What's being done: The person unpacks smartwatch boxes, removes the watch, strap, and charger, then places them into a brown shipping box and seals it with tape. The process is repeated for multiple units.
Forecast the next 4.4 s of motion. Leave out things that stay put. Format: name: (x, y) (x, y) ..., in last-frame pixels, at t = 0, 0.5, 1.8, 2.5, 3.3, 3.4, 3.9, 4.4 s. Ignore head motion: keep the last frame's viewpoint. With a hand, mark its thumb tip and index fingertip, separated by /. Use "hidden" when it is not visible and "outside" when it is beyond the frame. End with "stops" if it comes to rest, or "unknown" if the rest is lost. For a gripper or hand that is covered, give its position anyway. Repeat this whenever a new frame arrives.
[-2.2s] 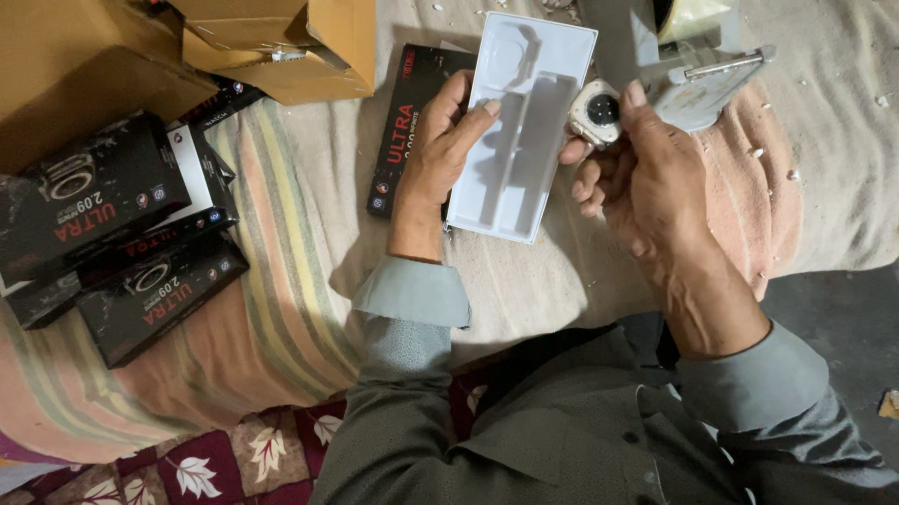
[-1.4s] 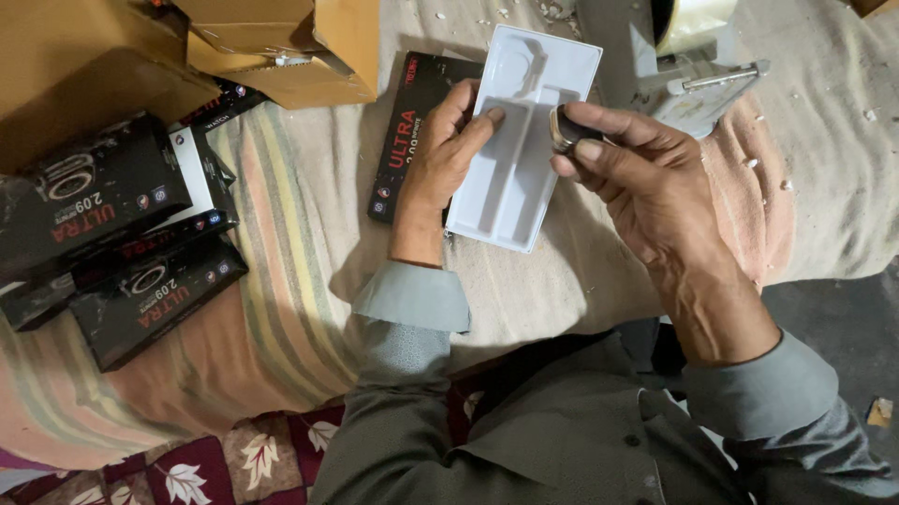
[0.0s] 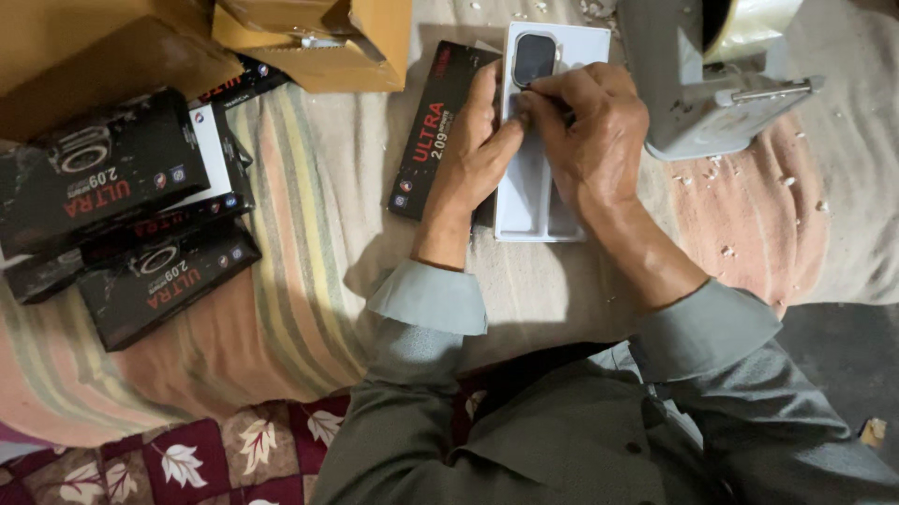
white plastic box tray: (541, 147) (504, 110) (576, 184) (572, 179) (499, 198) (499, 197) (544, 190) (536, 136)
smartwatch body: (535, 60) (468, 37) (536, 130) (535, 124) (433, 166) (436, 166) (495, 137) (491, 82)
white charging cable: hidden (586, 142) (647, 199) (586, 207) (495, 242) (496, 242) (529, 243) (523, 182)
long orange watch strap: hidden (571, 138) hidden hidden (550, 120) (542, 115) (623, 178) (674, 213)
left hand: (519, 121)/(518, 64) (478, 89)/(473, 50) (535, 169)/(527, 139) (528, 164)/(516, 137) (467, 194)/(437, 169) (468, 195)/(440, 169) (518, 178)/(484, 142) (511, 123)/(486, 96)
right hand: (529, 99)/(546, 85) (643, 139)/(630, 117) (653, 238)/(673, 240) (610, 249)/(622, 218) (566, 129)/(598, 106) (547, 135)/(582, 111) (656, 200)/(676, 186) (731, 229)/(729, 229)

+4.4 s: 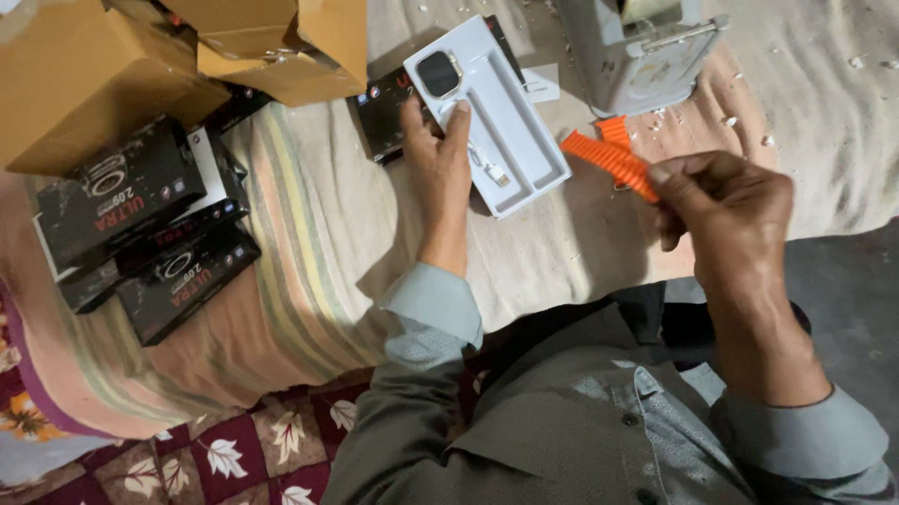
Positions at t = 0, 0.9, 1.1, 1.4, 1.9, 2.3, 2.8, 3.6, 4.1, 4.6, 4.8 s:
white plastic box tray: (487, 116) (489, 123) (490, 122) (490, 120) (490, 121) (494, 128) (494, 120) (485, 117) (490, 121) (500, 126) (498, 136)
smartwatch body: (438, 74) (443, 78) (443, 79) (444, 77) (445, 77) (449, 82) (451, 74) (438, 71) (450, 72) (463, 73) (462, 82)
white charging cable: (483, 160) (485, 166) (485, 167) (486, 165) (487, 166) (486, 171) (484, 167) (474, 160) (484, 175) (485, 171) (484, 187)
long orange watch strap: (612, 163) (513, 120) (513, 120) (513, 119) (514, 121) (506, 111) (512, 113) (505, 112) (510, 114) (515, 116) (523, 155)
orange watch strap with buckle: (615, 136) (615, 136) (605, 149) (592, 152) (557, 145) (461, 129) (478, 141) (504, 133) (498, 139) (491, 145) (498, 172)
white paper leaflet: (541, 83) (541, 83) (541, 83) (541, 83) (541, 83) (541, 83) (541, 83) (522, 111) (508, 130) (536, 145) (514, 127)
left hand: (461, 107)/(438, 88) (464, 111)/(440, 95) (466, 112)/(439, 92) (466, 111)/(441, 91) (466, 111)/(441, 91) (467, 113)/(449, 93) (465, 110)/(451, 86) (455, 107)/(443, 85) (461, 109)/(448, 83) (469, 111)/(457, 86) (469, 114)/(455, 90)
right hand: (661, 167)/(663, 169) (635, 154)/(645, 151) (644, 154)/(657, 150) (618, 169)/(634, 154) (615, 164)/(619, 162) (526, 130)/(538, 125) (542, 155)/(552, 158) (634, 146)/(633, 152) (542, 172)/(543, 177) (579, 117)/(575, 116) (583, 110)/(593, 108)

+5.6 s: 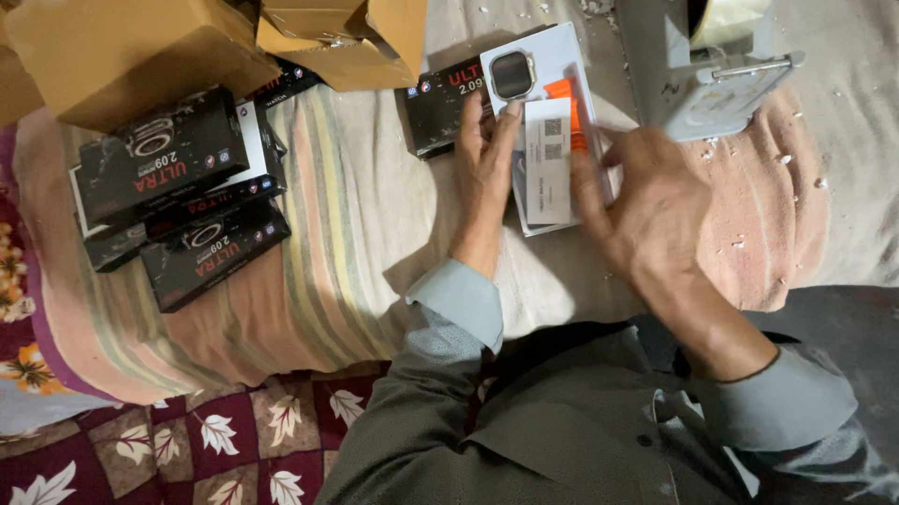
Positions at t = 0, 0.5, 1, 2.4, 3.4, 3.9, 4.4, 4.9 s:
white plastic box tray: (548, 129) (571, 161) (677, 160) (668, 201) hidden hidden hidden hidden
smartwatch body: (511, 74) (564, 88) (739, 88) hidden hidden hidden hidden hidden
long orange watch strap: (573, 123) (591, 174) (676, 190) hidden hidden hidden hidden hidden
orange watch strap with buckle: (579, 143) (582, 196) (645, 207) hidden hidden hidden hidden hidden
white paper leaflet: (548, 161) (546, 181) (629, 170) hidden hidden hidden hidden hidden
black ULTRA smartwatch box lid: (449, 104) (449, 104) (545, 84) (738, 176) (641, 187) (693, 217) stops
brown cardboard shipping box: hidden hidden outside outside outside outside (754, 121) (836, 136)
left hand: (513, 107)/(508, 89) (546, 115)/(554, 105) (556, 131)/(534, 33) (685, 251)/(716, 98) outside (614, 57)/(632, 69) (727, 207)/(671, 183) (753, 66)/(810, 8)
right hand: (570, 165)/(599, 144) (600, 174)/(587, 187) (692, 199)/(657, 191) (652, 231)/(635, 213) (688, 164)/(665, 175) (735, 143)/(752, 110) (793, 92)/(773, 116) (833, 50)/(789, 60)

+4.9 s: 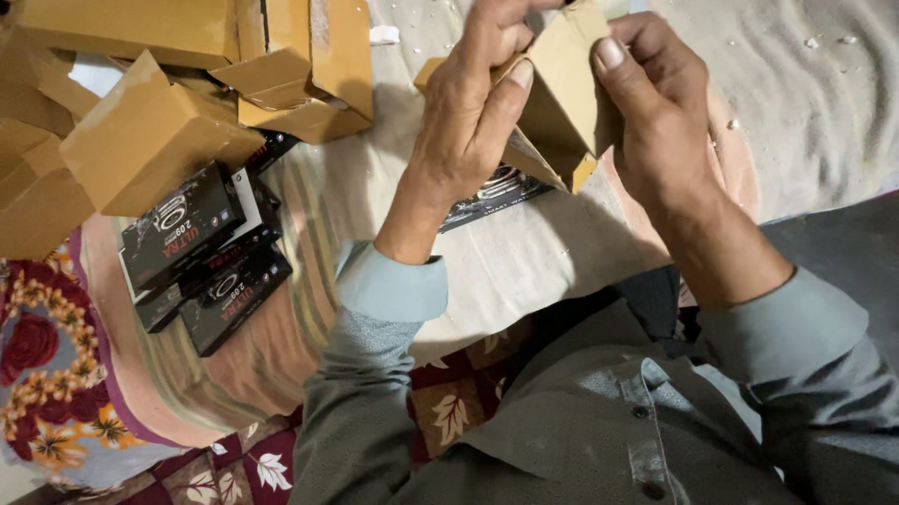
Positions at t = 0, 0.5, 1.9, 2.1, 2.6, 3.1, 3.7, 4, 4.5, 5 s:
black ULTRA smartwatch box lid: (492, 194) (492, 194) (492, 194) (507, 170) (489, 189) (646, 49) (566, 73) (477, 91) (448, 55) (443, 51)
brown cardboard shipping box: (541, 105) (474, 135) (450, 96) (458, 92) (458, 84) (469, 103) (447, 130) (456, 131) (466, 92) (466, 92)
left hand: (518, 68)/(541, 19) (494, 86)/(506, 82) (438, 42)/(452, 31) (434, 48)/(449, 35) (436, 38)/(449, 26) (453, 38)/(456, 54) (429, 30)/(452, 33) (457, 36)/(467, 45) outside/(412, 17) (411, 35)/(374, 7)
right hand: (611, 37)/(592, 51) (564, 127)/(565, 106) (557, 167)/(561, 143) (560, 170)/(616, 126) (564, 190)/(578, 155) (766, 90)/(784, 61) (713, 98)/(763, 11) (547, 116)/(556, 47) (503, 121)/(505, 53) (516, 79)/(519, 33)

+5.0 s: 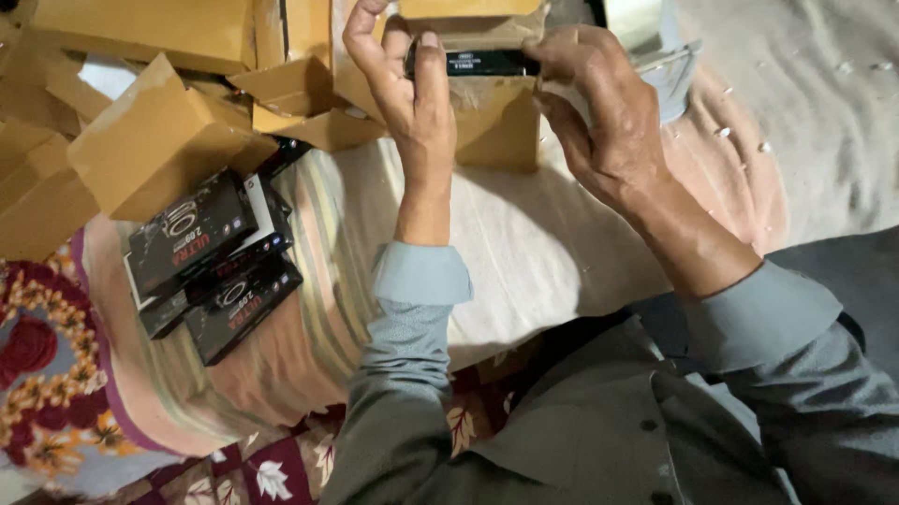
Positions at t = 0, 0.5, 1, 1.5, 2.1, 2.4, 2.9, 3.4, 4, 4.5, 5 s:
black ULTRA smartwatch box lid: (478, 62) (468, 58) (524, 46) (536, 61) hidden hidden hidden hidden hidden hidden hidden
brown cardboard shipping box: (489, 101) (482, 100) (527, 89) (532, 92) (540, 92) (557, 99) (516, 171) (517, 172) (515, 181) (523, 184) (479, 162)
strip of clear tape: hidden hidden hidden hidden hidden hidden hidden (638, 70) (637, 141) (640, 161) (557, 159)
left hand: (430, 38)/(394, 8) (429, 39)/(421, 34) (474, 22)/outside (484, 41)/outside (567, 85)/(500, 18) (578, 94)/(535, 30) (602, 200)/(611, 117) (607, 194)/(616, 128) (599, 205)/(600, 139) (603, 205)/(624, 139) (564, 150)/(543, 101)
right hand: (536, 88)/(545, 42) (524, 60)/(539, 42) (562, 48)/(559, 21) (585, 69)/(574, 44) (569, 139)/(591, 90) (592, 164)/(615, 103) (642, 39)/(658, 47) (660, 34)/(669, 46) (659, 112)/(659, 133) (655, 136)/(651, 148) (578, 182)/(569, 102)

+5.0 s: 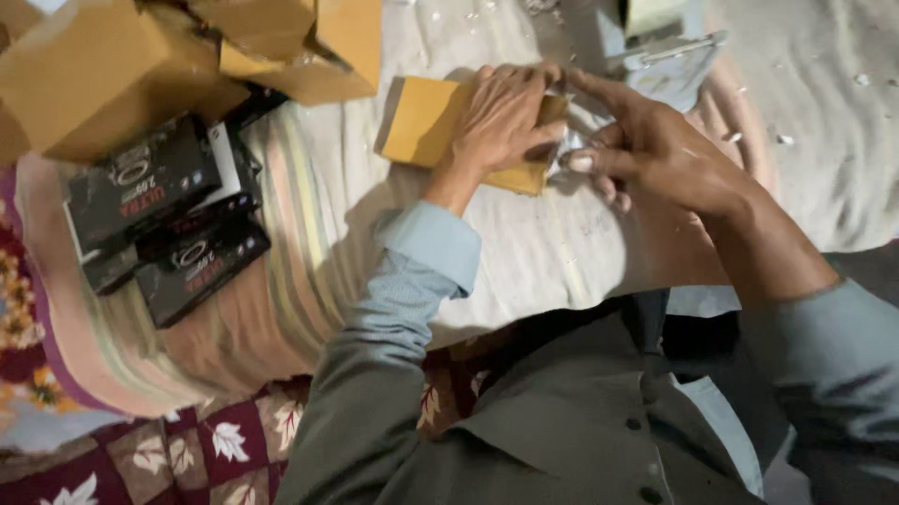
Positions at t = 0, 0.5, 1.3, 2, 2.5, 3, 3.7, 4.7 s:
brown cardboard shipping box: (473, 133) (463, 137) (481, 131) (539, 117) (513, 90) (494, 97) (481, 121) (496, 133)
strip of clear tape: (562, 137) (542, 142) (556, 139) (537, 97) (514, 47) (490, 50) (496, 84) hidden
left hand: (564, 128)/(547, 73) (548, 114)/(545, 86) (543, 139)/(553, 70) (497, 35)/(498, 4) (452, 29)/(460, 19) (425, 40)/(445, 46) (478, 51)/(457, 55) (483, 84)/(484, 72)
right hand: (582, 164)/(580, 77) (542, 143)/(549, 70) (553, 147)/(570, 74) (537, 86)/outside (503, 73)/outside (483, 104)/(521, 11) (482, 113)/(504, 53) (551, 70)/(545, 37)

